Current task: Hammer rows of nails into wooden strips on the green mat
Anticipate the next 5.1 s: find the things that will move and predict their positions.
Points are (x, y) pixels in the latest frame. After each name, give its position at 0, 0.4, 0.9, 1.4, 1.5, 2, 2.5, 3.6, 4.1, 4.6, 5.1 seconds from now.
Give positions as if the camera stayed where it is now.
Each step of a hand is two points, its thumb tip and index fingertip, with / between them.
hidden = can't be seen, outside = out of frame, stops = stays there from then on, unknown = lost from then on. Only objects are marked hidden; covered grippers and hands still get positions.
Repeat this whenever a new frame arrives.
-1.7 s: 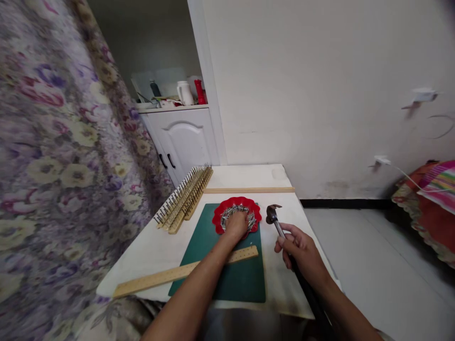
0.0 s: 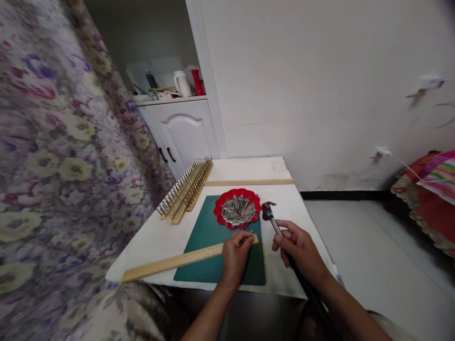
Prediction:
claw hammer with black handle: (287, 253) (285, 268) (282, 272) (282, 268) (284, 264) (287, 252) (287, 249) (283, 252) (281, 256) (280, 258) (271, 269)
steel nail: hidden hidden hidden hidden hidden hidden hidden (237, 222) (245, 234) stops
left hand: (252, 237)/(254, 240) (252, 239)/(254, 241) (251, 241)/(254, 243) (251, 240)/(254, 243) (251, 240)/(254, 242) (240, 222)/(241, 223) (243, 217)/(243, 220) (240, 222)/(238, 223) (246, 234)/(247, 236) stops
right hand: (275, 234)/(272, 225) (271, 249)/(264, 240) (266, 256)/(260, 245) (269, 252)/(263, 241) (271, 247)/(266, 238) (277, 236)/(273, 228) (275, 233)/(271, 226) (273, 234)/(269, 227) (270, 238)/(266, 229) (268, 242)/(263, 233) (257, 252)/(252, 241)

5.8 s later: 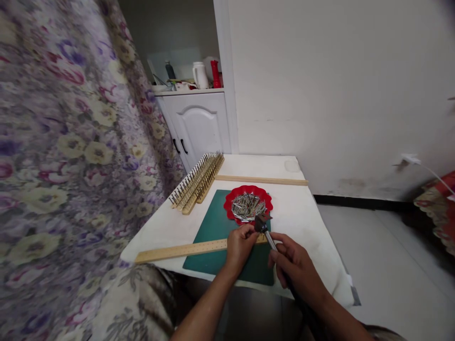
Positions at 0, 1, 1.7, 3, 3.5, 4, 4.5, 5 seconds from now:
claw hammer with black handle: (284, 269) (296, 251) (295, 252) (298, 259) (295, 259) (287, 275) (286, 275) (289, 270)
steel nail: hidden hidden (257, 205) (257, 236) stops
left hand: (257, 233)/(257, 237) (256, 213)/(257, 215) (258, 207)/(257, 208) (257, 236)/(256, 239) stops
right hand: (271, 250)/(265, 237) (286, 232)/(282, 223) (286, 232)/(282, 224) (288, 238)/(282, 228) (285, 240)/(280, 229) (272, 257)/(266, 244) (274, 258)/(267, 244) (279, 254)/(272, 240)

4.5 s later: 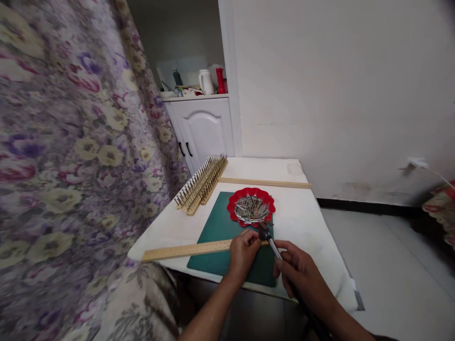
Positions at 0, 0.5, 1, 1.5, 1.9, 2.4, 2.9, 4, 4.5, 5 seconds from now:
claw hammer with black handle: (289, 275) (291, 270) (288, 277) (292, 265) (302, 247) (297, 235) (289, 233) (294, 243) (291, 245) (292, 247)
left hand: (259, 239)/(261, 241) (260, 239)/(261, 241) (258, 240)/(260, 245) (259, 240)/(261, 242) (243, 247)/(246, 238) (250, 220)/(251, 221) (255, 204)/(255, 206) (259, 229)/(257, 229) (261, 231)/(261, 232) (260, 231)/(261, 231)
right hand: (277, 257)/(270, 244) (281, 254)/(275, 241) (273, 260)/(269, 246) (281, 248)/(277, 236) (293, 229)/(289, 220) (289, 216)/(285, 208) (282, 212)/(278, 204) (284, 220)/(282, 211) (282, 225)/(279, 215) (282, 226)/(279, 216)

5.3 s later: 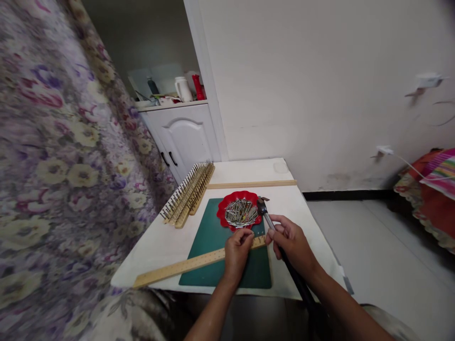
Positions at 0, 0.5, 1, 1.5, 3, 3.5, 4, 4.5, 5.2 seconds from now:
claw hammer with black handle: (281, 248) (278, 268) (278, 271) (280, 260) (286, 245) (289, 251) (290, 251) (289, 260) (283, 276)
steel nail: hidden hidden hidden hidden (248, 207) (244, 233) (255, 241) (255, 242) (253, 245)
left hand: (252, 236)/(253, 236) (253, 238)/(254, 240) (253, 238)/(254, 241) (253, 239)/(255, 239) (249, 209)/(248, 210) (245, 228)/(244, 230) (254, 240)/(255, 243) stops
right hand: (269, 230)/(265, 220) (264, 251)/(259, 240) (265, 255)/(259, 243) (269, 243)/(266, 233) (276, 227)/(273, 220) (277, 230)/(274, 223) (279, 231)/(274, 223) (276, 241)/(271, 232) (269, 261)/(262, 250)

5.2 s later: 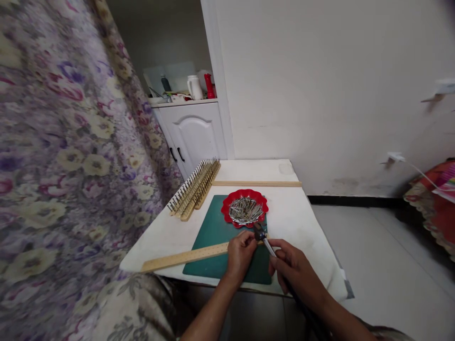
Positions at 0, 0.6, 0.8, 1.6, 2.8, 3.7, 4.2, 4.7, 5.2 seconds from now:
claw hammer with black handle: (284, 272) (284, 274) (286, 263) (288, 249) (285, 251) (284, 252) (289, 252) (280, 265) (278, 268)
steel nail: hidden hidden hidden hidden (265, 240) (250, 237) stops
left hand: (257, 239)/(259, 242) (257, 239)/(258, 243) (256, 240)/(259, 242) (251, 215)/(249, 216) (263, 242)/(263, 243) (248, 236)/(251, 239) stops
right hand: (271, 256)/(264, 245) (271, 257)/(264, 245) (276, 246)/(271, 236) (278, 229)/(275, 222) (271, 232)/(273, 221) (271, 232)/(272, 221) (276, 232)/(275, 221) (265, 247)/(262, 236) (263, 254)/(260, 241)

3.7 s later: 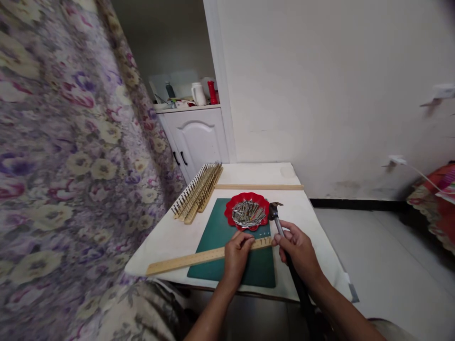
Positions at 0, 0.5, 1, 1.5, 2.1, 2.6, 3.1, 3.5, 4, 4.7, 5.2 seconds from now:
claw hammer with black handle: (288, 254) (293, 254) (284, 267) (282, 270) (283, 265) (293, 249) (295, 244) (294, 242) (291, 247) (291, 250) (288, 251)
steel nail: hidden hidden hidden hidden hidden hidden hidden hidden hidden (271, 237) (255, 233)
left hand: (252, 239)/(255, 242) (255, 238)/(257, 240) (256, 238)/(257, 240) (255, 239)/(256, 244) (256, 239)/(257, 242) (247, 252)/(248, 243) (247, 237)/(250, 234) (249, 219)/(250, 219) (250, 217)/(252, 219) (271, 242)/(268, 239) (257, 235)/(257, 237)
right hand: (275, 233)/(275, 223) (280, 234)/(278, 223) (269, 249)/(265, 238) (267, 256)/(264, 243) (270, 250)/(267, 237) (281, 233)/(279, 223) (284, 227)/(281, 218) (284, 226)/(281, 217) (279, 229)/(277, 218) (279, 230)/(280, 221) (277, 232)/(277, 222)

